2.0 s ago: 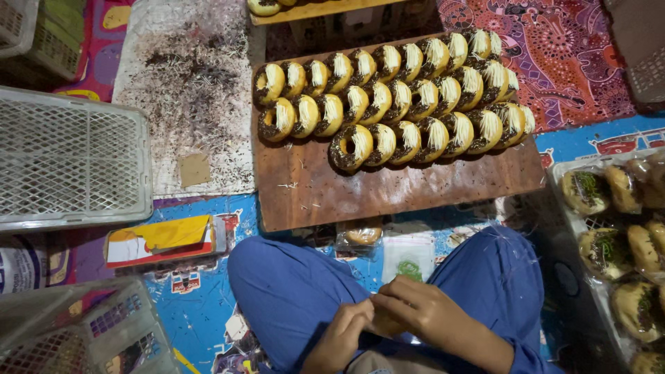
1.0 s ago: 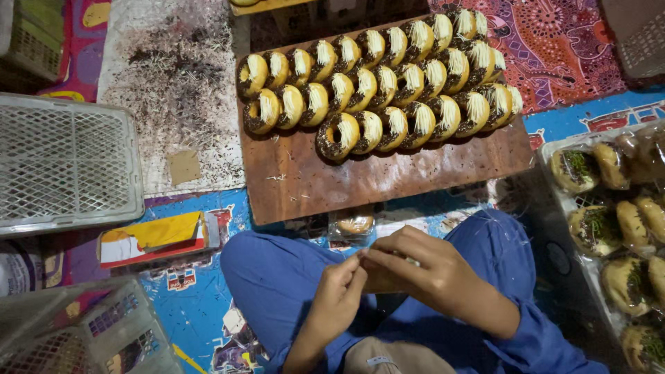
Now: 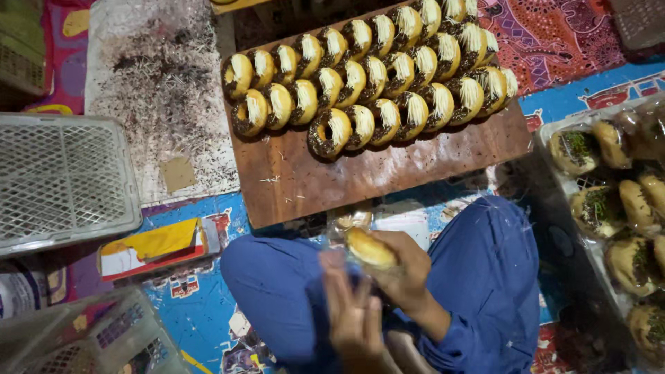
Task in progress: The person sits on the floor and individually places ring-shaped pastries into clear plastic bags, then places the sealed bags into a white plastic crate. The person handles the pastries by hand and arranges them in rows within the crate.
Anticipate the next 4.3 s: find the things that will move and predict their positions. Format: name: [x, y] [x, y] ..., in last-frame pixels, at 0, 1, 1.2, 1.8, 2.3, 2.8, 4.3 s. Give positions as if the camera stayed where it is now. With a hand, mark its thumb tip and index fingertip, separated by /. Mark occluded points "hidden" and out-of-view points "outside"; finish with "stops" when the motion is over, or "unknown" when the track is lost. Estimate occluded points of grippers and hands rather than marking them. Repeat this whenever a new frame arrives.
bagged ring pastry: [372, 252] [312, 288] [336, 269] [356, 220] [326, 247] hidden hidden
stack of bagged ring pastries: [351, 218] [351, 218] [351, 218] [354, 222] [325, 278] [285, 365] [607, 243]
left hand: [353, 285]/[340, 252] [290, 299]/[291, 303] [317, 280]/[318, 282] [352, 207]/[350, 209] [325, 278]/[311, 251] [300, 335]/[291, 280] [540, 234]/[551, 222]
right hand: [361, 258]/[376, 228] [337, 285]/[338, 290] [350, 268]/[355, 263] [362, 210]/[360, 210] [332, 288]/[338, 230] outside/[294, 316] outside

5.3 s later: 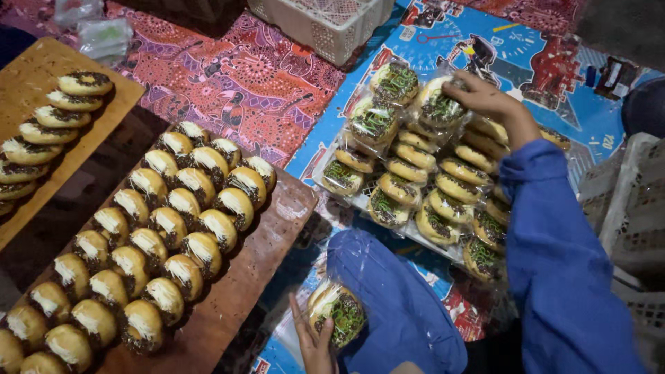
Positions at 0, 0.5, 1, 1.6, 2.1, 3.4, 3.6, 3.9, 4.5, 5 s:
stack of bagged ring pastries: [336, 314] [334, 269] [421, 161] [414, 162] hidden hidden hidden hidden hidden hidden
chocolate and cheese ring pastry: [142, 327] [142, 327] [142, 327] [142, 327] [142, 327] outside outside outside outside outside
clear plastic bag with green logo: hidden hidden hidden outside [296, 345] outside outside outside outside outside
left hand: [334, 322]/[291, 299] [324, 281]/[308, 264] [352, 310]/[325, 284] outside outside/[269, 367] outside outside outside outside outside
right hand: [446, 90]/[452, 76] [379, 250]/[383, 195] [432, 151]/[455, 138] [294, 339]/[292, 333] [285, 332]/[285, 327] outside outside outside outside outside

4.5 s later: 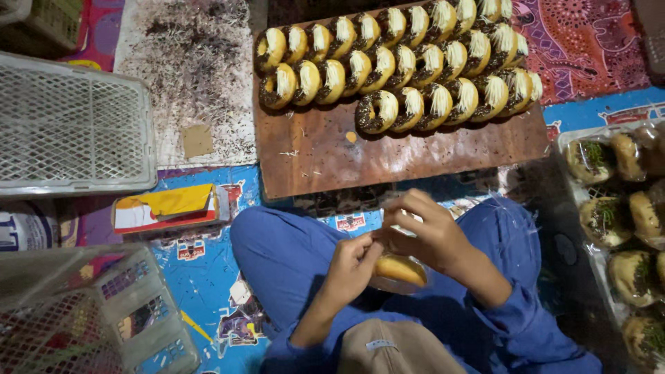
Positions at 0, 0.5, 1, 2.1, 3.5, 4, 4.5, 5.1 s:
chocolate and cheese ring pastry: [398, 270] [400, 276] [324, 239] [300, 250] [349, 211] stops
chocolate and cheese ring pastry: [376, 112] [376, 112] [376, 112] [376, 112] [376, 112] [376, 112] [369, 128] [340, 194]
clear plastic bag with green logo: [397, 266] [398, 273] [320, 238] [297, 255] [349, 214] stops
clear plastic bag with green logo: hidden hidden hidden hidden [401, 241] [350, 199] [258, 188] [325, 189]
left hand: [378, 246]/[388, 243] [381, 268]/[383, 261] [314, 244]/[315, 232] [268, 227]/[275, 234] [395, 224]/[382, 215] [336, 201]/[344, 188] [225, 196]/[243, 176] [312, 196]/[324, 171]
right hand: [388, 240]/[384, 222] [392, 277]/[378, 249] [501, 202]/[507, 182] [321, 210]/[319, 217] [406, 233]/[405, 228] [358, 256]/[345, 216] [356, 148]/[367, 91] [335, 222]/[354, 169]

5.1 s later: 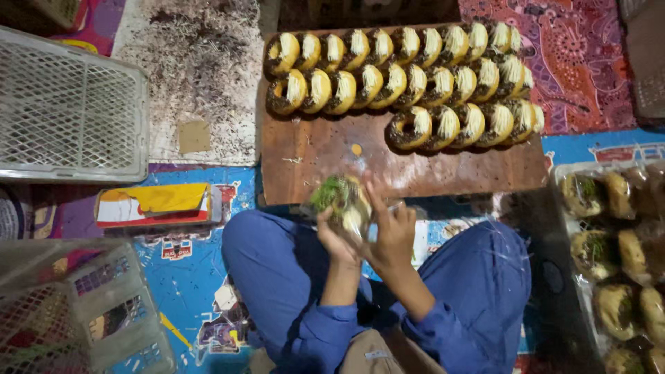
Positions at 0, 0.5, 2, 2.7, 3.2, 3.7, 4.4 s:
chocolate and cheese ring pastry: [345, 206] [387, 294] [371, 269] [288, 247] [346, 218] [354, 222] [354, 222]
clear plastic bag with green logo: [335, 199] [390, 292] [371, 276] [288, 250] [346, 221] [353, 225] [353, 225]
clear plastic bag with green logo: hidden hidden hidden hidden [401, 240] [392, 260] [391, 257]
left hand: [320, 205]/[334, 181] [376, 254]/[380, 238] [343, 268]/[337, 244] [268, 261]/[267, 266] [330, 216]/[320, 218] [394, 241]/[389, 229] [376, 241]/[383, 233]
right hand: [342, 234]/[367, 183] [389, 267]/[384, 253] [369, 270]/[371, 243] [317, 255]/[316, 260] [399, 236]/[399, 228] [405, 256]/[404, 252] [369, 285]/[371, 259]

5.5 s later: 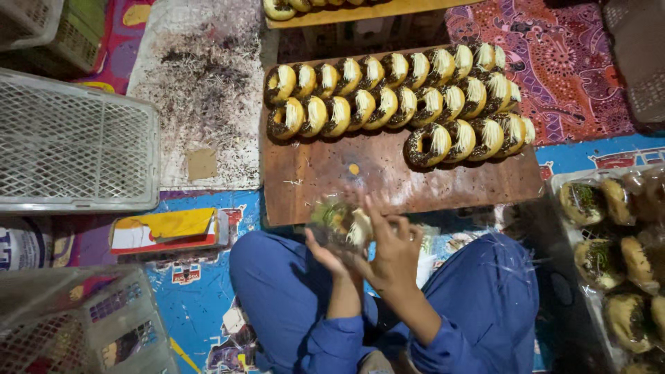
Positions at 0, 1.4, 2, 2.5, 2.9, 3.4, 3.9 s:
chocolate and cheese ring pastry: [346, 225] [385, 331] [327, 262] [341, 314] [287, 255] [284, 293] [283, 296]
clear plastic bag with green logo: [335, 221] [391, 332] [332, 261] [343, 321] [291, 258] [287, 296] [284, 297]
left hand: [306, 228]/[322, 198] [376, 310]/[367, 312] [333, 293]/[315, 266] [317, 283]/[324, 287] [265, 287]/[263, 289] [178, 330]/[141, 338] [274, 299]/[251, 287]
right hand: [346, 258]/[369, 203] [394, 312]/[384, 296] [377, 298]/[376, 257] [354, 287]/[347, 298] [320, 265]/[321, 272] [314, 292]/[316, 292] [374, 279]/[373, 278]

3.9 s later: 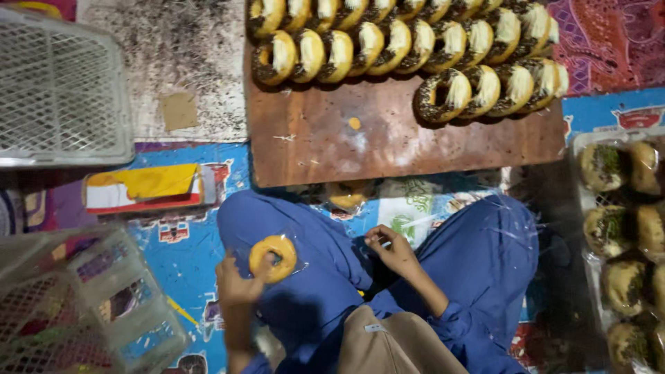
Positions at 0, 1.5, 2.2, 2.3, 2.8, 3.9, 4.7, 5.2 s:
chocolate and cheese ring pastry: [273, 259] [357, 191] stops
clear plastic bag with green logo: [275, 259] [355, 195] stops
clear plastic bag with green logo: hidden [426, 217] [426, 244] [418, 245] [446, 198] [374, 181] [421, 296] [432, 306]
chocolate and cheese ring pastry: hidden hidden hidden hidden hidden [386, 188] [417, 303] [423, 308]
left hand: [265, 262]/[239, 250] [427, 247]/[415, 205] [421, 225]/[436, 233] [416, 226]/[427, 219] [426, 214]/[420, 175] [331, 176]/[356, 149] [410, 270]/[412, 255] [410, 269]/[409, 268]
right hand: [368, 241]/[368, 239] [449, 212]/[450, 197] [419, 261]/[420, 253] [414, 257]/[417, 238] [429, 217]/[426, 178] [372, 215]/[421, 166] [418, 260]/[417, 251] [435, 285]/[422, 258]

